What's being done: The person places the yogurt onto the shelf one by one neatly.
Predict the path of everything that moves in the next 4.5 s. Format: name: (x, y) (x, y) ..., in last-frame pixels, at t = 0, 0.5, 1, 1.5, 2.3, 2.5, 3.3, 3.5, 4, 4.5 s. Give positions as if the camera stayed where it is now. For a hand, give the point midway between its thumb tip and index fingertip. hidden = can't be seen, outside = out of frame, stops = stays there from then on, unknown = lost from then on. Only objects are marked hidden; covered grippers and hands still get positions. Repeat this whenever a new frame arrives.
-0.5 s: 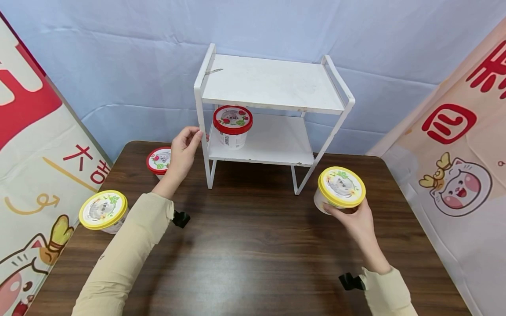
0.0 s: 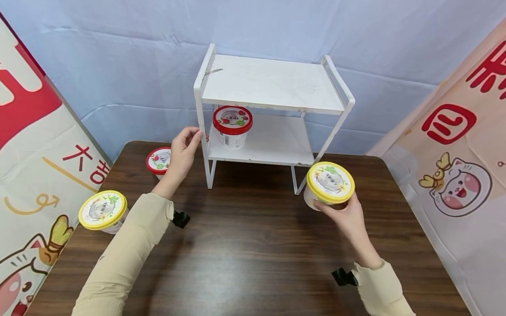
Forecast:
large yellow-lidded yogurt cup: (329, 186) (321, 185) (315, 180) (311, 175) (304, 163) (303, 159) (303, 140) (303, 136) (301, 122) (297, 110)
right hand: (332, 191) (324, 189) (319, 185) (314, 180) (307, 168) (305, 164) (304, 146) (304, 142) (302, 130) (299, 118)

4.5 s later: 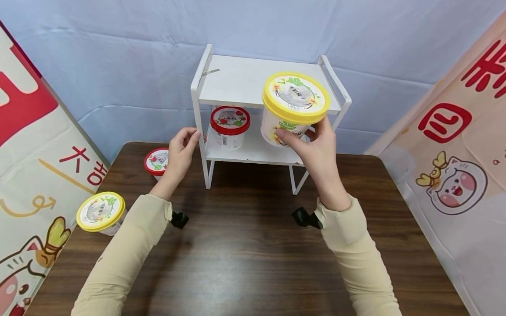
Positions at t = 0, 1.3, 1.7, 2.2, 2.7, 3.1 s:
large yellow-lidded yogurt cup: (294, 110) (283, 84) (275, 77) (260, 68) (249, 60) (241, 56)
right hand: (295, 118) (284, 91) (277, 85) (264, 74) (253, 66) (247, 63)

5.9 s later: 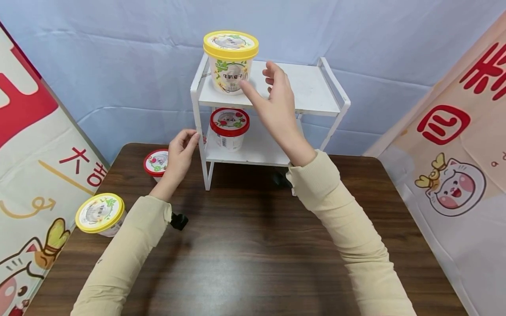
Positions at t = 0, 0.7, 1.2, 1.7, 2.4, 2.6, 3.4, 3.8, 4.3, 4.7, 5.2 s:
right hand: (259, 72) (257, 109) (255, 135) (259, 159) (269, 183) (274, 188) (292, 196) (299, 196) (311, 189) (323, 175) (331, 161)

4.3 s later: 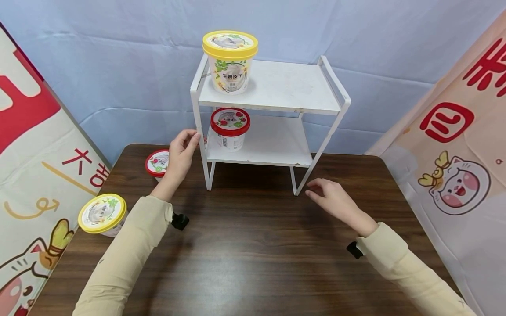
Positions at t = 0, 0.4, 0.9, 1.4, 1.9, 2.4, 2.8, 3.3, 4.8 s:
left hand: (206, 135) (206, 135) (206, 135) (206, 135) (206, 135) (206, 135) (206, 135) (204, 142) (186, 179)
right hand: (312, 188) (324, 174) (332, 160) (337, 150) (335, 142) (331, 138) stops

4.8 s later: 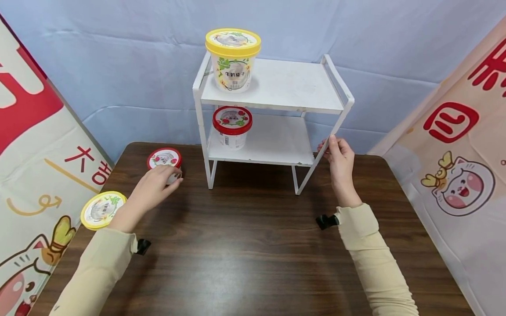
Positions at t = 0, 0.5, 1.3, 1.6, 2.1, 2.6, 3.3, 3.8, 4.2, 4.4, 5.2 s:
left hand: (188, 177) (178, 181) (158, 183) (147, 182) (128, 183) (116, 192) (109, 206) (108, 211) stops

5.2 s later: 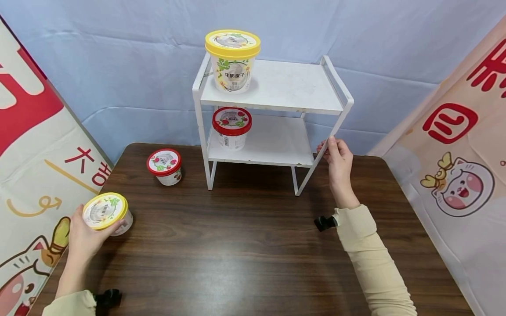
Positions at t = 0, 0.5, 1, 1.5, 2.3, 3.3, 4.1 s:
large yellow-lidded yogurt cup: (108, 214) (110, 213) (115, 209) (123, 206) (136, 200) hidden (179, 189)
left hand: (106, 214) (110, 211) (116, 206) (122, 202) (135, 196) unknown

